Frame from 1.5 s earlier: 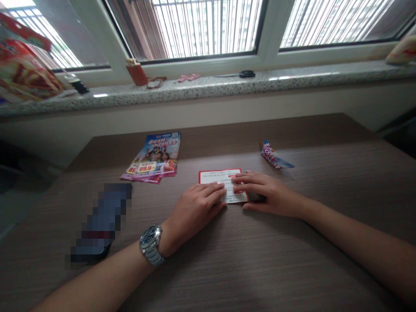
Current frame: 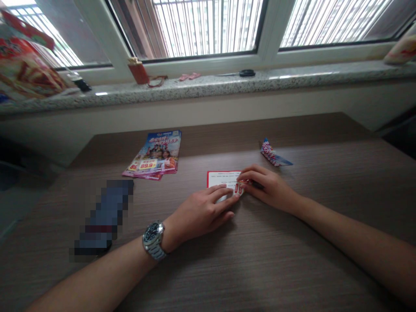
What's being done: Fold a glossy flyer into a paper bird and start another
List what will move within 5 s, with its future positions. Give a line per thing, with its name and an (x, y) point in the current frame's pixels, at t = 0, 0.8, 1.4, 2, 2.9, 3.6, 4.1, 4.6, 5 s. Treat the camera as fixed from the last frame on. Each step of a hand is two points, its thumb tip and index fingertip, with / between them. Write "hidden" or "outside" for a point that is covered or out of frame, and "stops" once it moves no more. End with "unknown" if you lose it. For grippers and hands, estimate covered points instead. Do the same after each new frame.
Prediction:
left hand: (231, 215)/(240, 198) (231, 215)/(239, 197) (231, 216)/(240, 199) (232, 218)/(241, 200) (228, 216)/(235, 203) (229, 219)/(236, 206) (226, 217)/(235, 206) (225, 221)/(233, 209) (228, 223)/(236, 206)
right hand: (243, 187)/(237, 182) (244, 197)/(231, 187) (244, 197)/(232, 187) (245, 202)/(231, 191) (247, 205)/(232, 195) (246, 204)/(231, 194) (248, 207)/(234, 200) stops

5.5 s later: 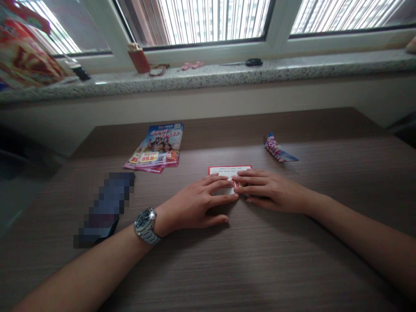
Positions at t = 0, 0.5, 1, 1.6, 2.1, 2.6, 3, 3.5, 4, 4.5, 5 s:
right hand: (249, 200)/(233, 192) (249, 198)/(234, 192) (249, 199)/(235, 193) (248, 200)/(235, 192) (249, 201)/(238, 194) (249, 201)/(240, 197) (257, 185)/(247, 182) (256, 181)/(255, 182) (254, 177)/(250, 175) (244, 194)/(243, 193) (252, 207)/(244, 208)

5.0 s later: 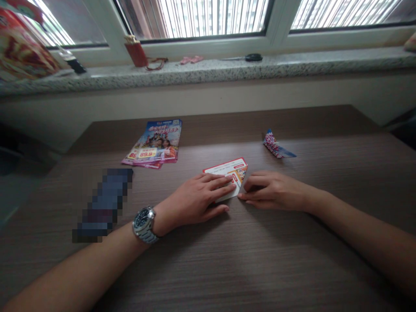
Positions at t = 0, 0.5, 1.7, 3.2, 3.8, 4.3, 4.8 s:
right hand: (249, 202)/(242, 203) (249, 203)/(241, 204) (248, 165)/(252, 168) (250, 163)/(255, 167) (246, 178)/(240, 175) (245, 186)/(234, 182) (245, 186)/(234, 183)

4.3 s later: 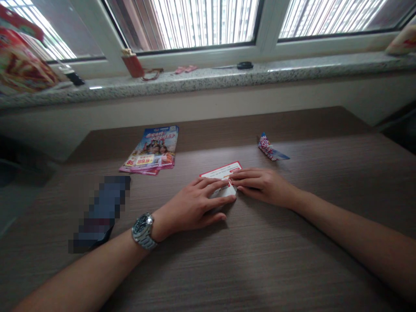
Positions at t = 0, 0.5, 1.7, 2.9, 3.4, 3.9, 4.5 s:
left hand: (225, 217)/(236, 199) (218, 207)/(234, 195) (217, 194)/(223, 184) (219, 187)/(220, 181) (218, 187)/(218, 180) (222, 198)/(225, 185) (224, 205)/(230, 183)
right hand: (241, 189)/(230, 186) (241, 189)/(230, 187) (241, 209)/(227, 201) (240, 212)/(224, 204) (239, 212)/(224, 205) (242, 210)/(226, 202) (243, 200)/(229, 191)

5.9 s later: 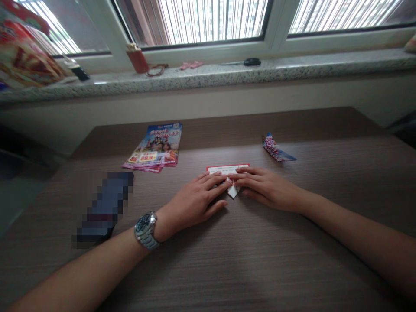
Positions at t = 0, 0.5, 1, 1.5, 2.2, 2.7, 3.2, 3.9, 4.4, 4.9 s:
left hand: (227, 204)/(235, 185) (227, 207)/(235, 187) (227, 207)/(237, 187) (226, 208)/(234, 187) (225, 219)/(239, 202) (226, 220)/(237, 198) (230, 217)/(238, 193) (229, 213)/(238, 193) (226, 210)/(236, 190) (225, 206)/(236, 190)
right hand: (245, 193)/(233, 188) (246, 193)/(232, 185) (246, 196)/(232, 186) (246, 197)/(229, 185) (245, 198)/(230, 185) (246, 198)/(230, 185) (248, 191)/(235, 184) (246, 197)/(233, 186) (247, 199)/(232, 188) (251, 209)/(233, 198)

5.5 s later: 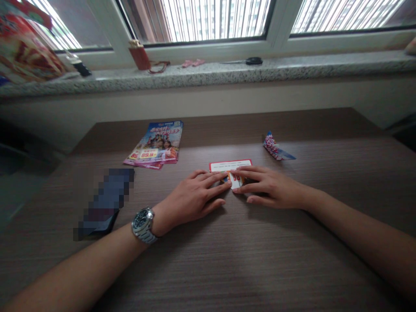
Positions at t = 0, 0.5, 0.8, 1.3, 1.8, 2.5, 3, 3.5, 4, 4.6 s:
red-bordered white folded flyer: (231, 173) (231, 174) (231, 173) (232, 174) (232, 175) (231, 173) (231, 173) (229, 172) (226, 172) (226, 180)
left hand: (224, 203)/(233, 185) (224, 200)/(233, 187) (225, 202)/(233, 187) (221, 193)/(232, 185) (212, 182)/(218, 174) (221, 197)/(229, 181) (226, 201)/(236, 184) (227, 202)/(235, 183) (227, 200)/(235, 181) (228, 205)/(237, 184)
right hand: (249, 201)/(234, 193) (248, 202)/(234, 193) (249, 203)/(234, 193) (248, 202)/(234, 194) (249, 202)/(235, 194) (249, 202)/(233, 193) (249, 201)/(235, 194) (249, 194)/(237, 187) (248, 189)/(237, 186) (248, 176)/(239, 173)

